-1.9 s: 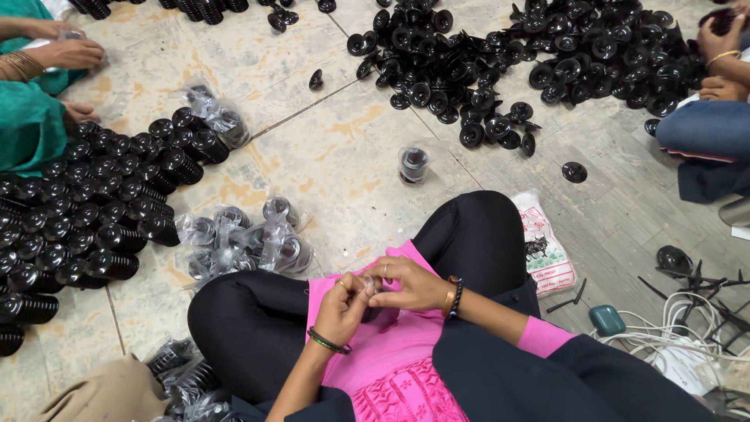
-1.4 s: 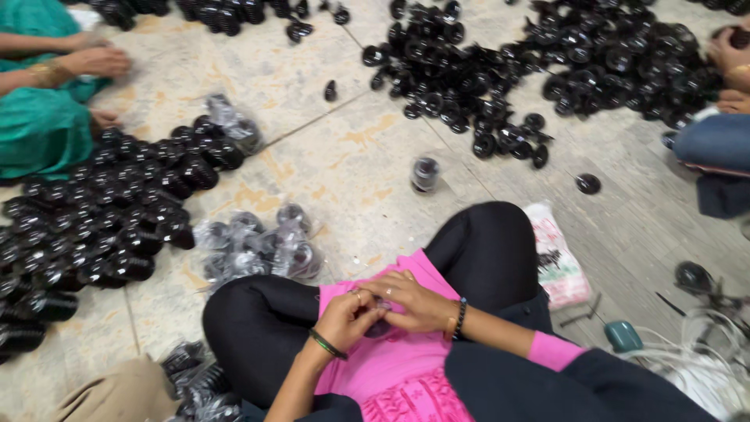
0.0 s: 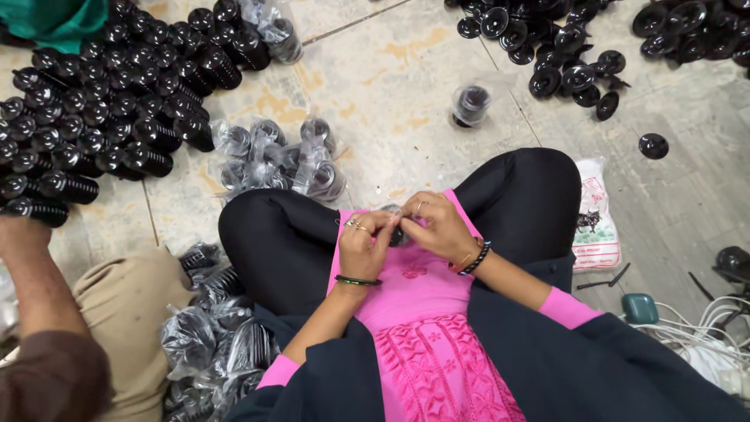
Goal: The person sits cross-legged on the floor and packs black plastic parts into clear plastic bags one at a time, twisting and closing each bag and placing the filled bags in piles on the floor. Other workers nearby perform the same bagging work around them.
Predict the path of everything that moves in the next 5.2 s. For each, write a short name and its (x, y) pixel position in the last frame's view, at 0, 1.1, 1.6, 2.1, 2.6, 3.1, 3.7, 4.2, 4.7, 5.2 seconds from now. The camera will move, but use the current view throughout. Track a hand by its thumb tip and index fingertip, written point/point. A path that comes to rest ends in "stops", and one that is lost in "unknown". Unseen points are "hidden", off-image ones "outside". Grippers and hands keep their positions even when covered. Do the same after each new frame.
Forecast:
clear bag of stacked black plastic parts: (394, 227) (399, 226) (392, 220) (386, 229) (401, 245) (393, 224) (396, 231) (390, 231) hidden hidden
clear bag of stacked black plastic parts: (471, 105) (471, 105) (471, 105) (471, 105) (471, 105) (471, 105) (471, 105) (471, 105) (471, 105) (440, 123)
left hand: (393, 220)/(388, 221) (397, 223)/(388, 226) (384, 213)/(377, 219) (383, 215)/(388, 217) (405, 230)/(407, 226) (395, 232)/(392, 228) (402, 232)/(400, 226) (384, 227)/(388, 226) (264, 348)/(256, 330) (406, 141)/(408, 151)
right hand: (404, 223)/(404, 218) (408, 222)/(411, 216) (398, 218)/(398, 216) (401, 228)/(408, 227) (411, 223)/(406, 221) (400, 233)/(407, 227) (410, 231)/(411, 229) (399, 225)/(401, 219) (477, 144)/(498, 119) (432, 136)/(442, 104)

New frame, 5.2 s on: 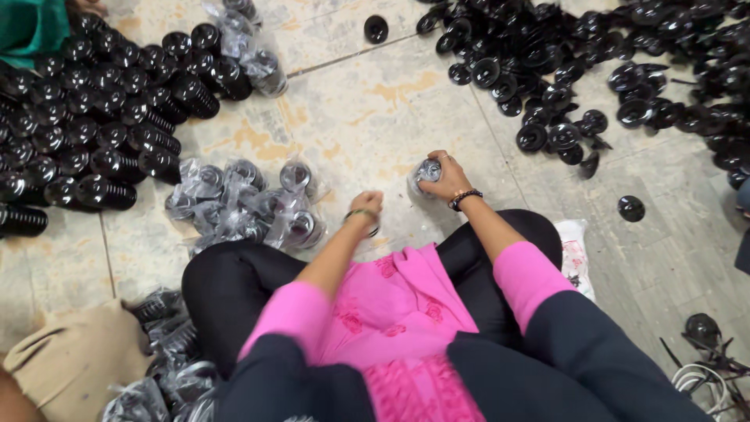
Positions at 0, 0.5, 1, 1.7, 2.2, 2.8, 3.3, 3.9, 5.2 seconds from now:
clear bag of stacked black plastic parts: (427, 177) (408, 188) (405, 276) (387, 358) (377, 333) (398, 341) (391, 328) (382, 325) (365, 308)
left hand: (391, 184)/(392, 194) (386, 168)/(385, 175) (388, 221)/(387, 221) (346, 320)/(338, 314) (361, 279)/(338, 292) (397, 311)/(381, 307) (380, 292)/(372, 294) (372, 290)/(365, 292) (355, 286)/(344, 285)
right hand: (418, 182)/(429, 150) (401, 198)/(416, 169) (409, 265)/(393, 233) (422, 319)/(418, 308) (410, 303)/(414, 298) (399, 303)/(396, 297) (386, 302)/(384, 293) (385, 319)/(392, 319) (392, 279)/(399, 281)

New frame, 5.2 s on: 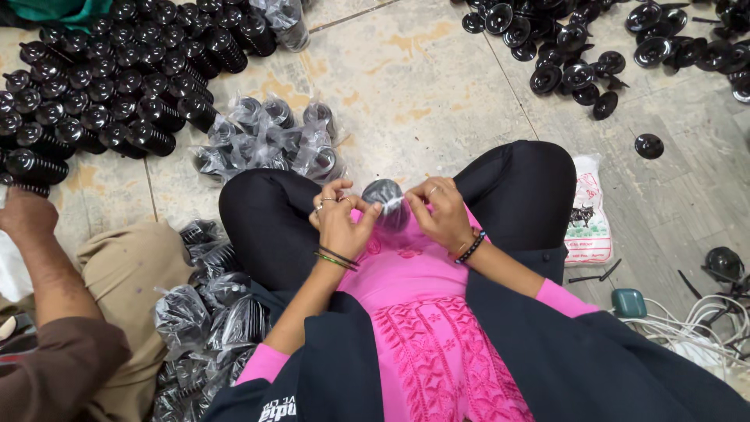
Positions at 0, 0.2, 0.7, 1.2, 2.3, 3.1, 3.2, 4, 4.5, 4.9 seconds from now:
clear bag of stacked black plastic parts: (384, 204) (379, 205) (398, 228) (399, 224) (396, 219) hidden hidden hidden hidden hidden
clear bag of stacked black plastic parts: hidden hidden hidden hidden hidden hidden hidden (304, 186) (375, 164) (381, 155)
bunch of clear bags filled with black parts: (279, 141) (279, 141) (279, 141) (279, 141) (279, 141) (279, 141) (279, 141) (329, 138) (396, 104) (396, 104)
left hand: (374, 211)/(364, 211) (373, 197)/(376, 201) (399, 213)/(399, 209) (392, 222)/(387, 214) (377, 203)/(384, 202) (218, 336)/(210, 313) (183, 283)/(157, 248) (277, 130)/(293, 160) (355, 159)/(360, 157) (367, 137)/(370, 150)
right hand: (409, 197)/(415, 198) (396, 218)/(402, 215) (409, 203)/(405, 200) (400, 217)/(398, 216) (394, 207)/(396, 200) (338, 207)/(340, 201) (341, 173)/(344, 159) (371, 158)/(383, 157) (438, 178)/(438, 177) (396, 144)/(388, 154)

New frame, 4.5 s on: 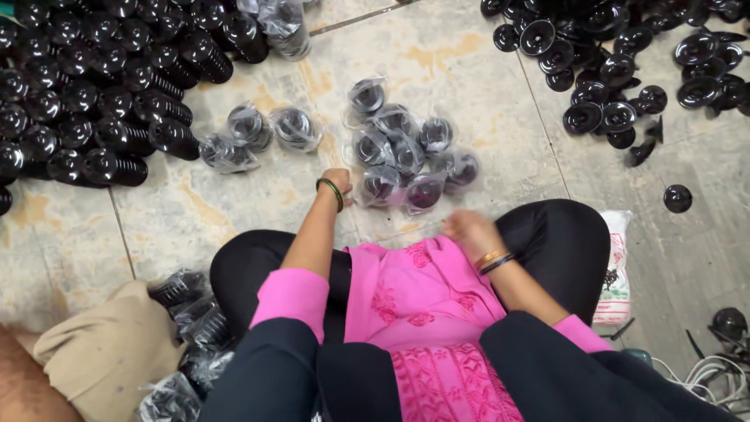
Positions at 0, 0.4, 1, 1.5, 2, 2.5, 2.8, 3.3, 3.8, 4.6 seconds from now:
clear bag of stacked black plastic parts: (379, 185) (387, 176) (387, 261) (412, 284) (413, 296) (412, 290) (412, 292) (406, 291) (382, 295) (410, 288)
left hand: (357, 180)/(363, 175) (374, 163)/(376, 175) (369, 210)/(368, 212) (389, 329)/(378, 315) (391, 315)/(370, 325) (383, 305)/(380, 291) (392, 261)/(386, 261) (387, 319)/(381, 316) (367, 297)/(365, 294) (398, 285)/(394, 272)
right hand: (451, 217)/(451, 213) (406, 172)/(396, 180) (401, 232)/(391, 230) (454, 305)/(456, 293) (450, 344)/(447, 338) (421, 322)/(410, 296) (419, 314)/(409, 293) (452, 294)/(448, 287) (415, 338)/(412, 310) (398, 357)/(387, 351)

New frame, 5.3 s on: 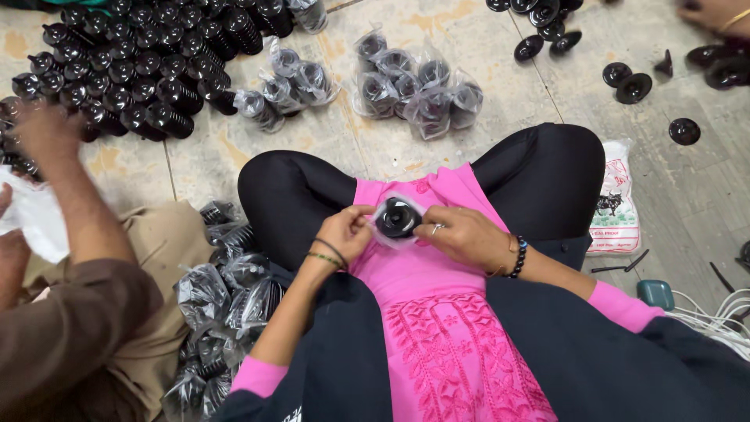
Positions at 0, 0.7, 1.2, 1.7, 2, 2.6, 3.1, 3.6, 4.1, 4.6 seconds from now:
clear bag of stacked black plastic parts: (397, 219) (409, 222) (410, 214) (416, 215) (413, 210) (416, 209) (410, 204) (404, 199) (438, 223) (437, 210)
left hand: (371, 226)/(370, 212) (402, 211)/(394, 202) (373, 212)/(379, 199) (384, 219)/(383, 219) (381, 192)/(394, 194) (401, 192)/(402, 205) (382, 189)/(381, 198) (409, 219)/(406, 222) (436, 250)/(427, 249) (441, 250)/(430, 248)
right hand: (427, 241)/(420, 234) (425, 267)/(424, 259) (459, 226)/(458, 219) (468, 202)/(470, 196) (451, 225)/(445, 217) (457, 202)/(457, 197) (423, 225)/(419, 202) (420, 191)/(421, 182) (406, 230)/(400, 227) (456, 187)/(451, 178)

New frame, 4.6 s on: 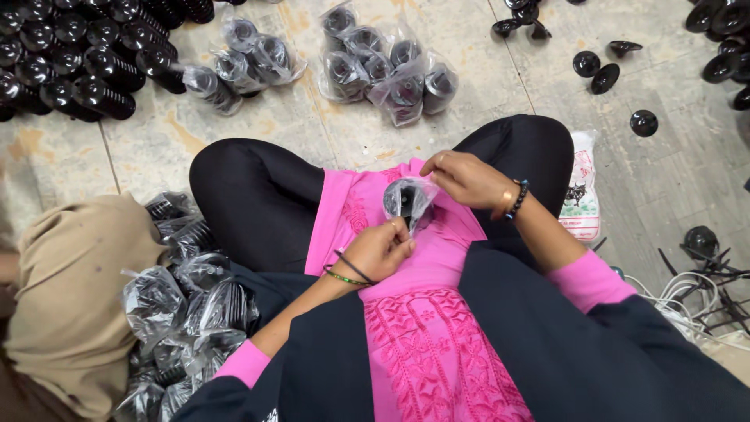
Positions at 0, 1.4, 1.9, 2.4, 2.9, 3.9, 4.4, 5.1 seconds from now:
clear bag of stacked black plastic parts: (409, 203) (409, 212) (399, 205) (394, 201) (390, 209) (383, 184) (390, 203) (379, 204)
left hand: (413, 245)/(402, 243) (400, 194)/(399, 201) (401, 210)/(391, 210) (390, 202)/(385, 204) (382, 205)/(378, 205) (373, 200)/(365, 199) (386, 191)/(390, 189) (383, 203)/(379, 197)
right hand: (428, 179)/(423, 169) (408, 210)/(414, 200) (404, 194)/(409, 188) (398, 203)/(403, 193) (397, 206)/(398, 203) (405, 188)/(412, 189) (396, 199)/(394, 190) (389, 201)/(388, 197)

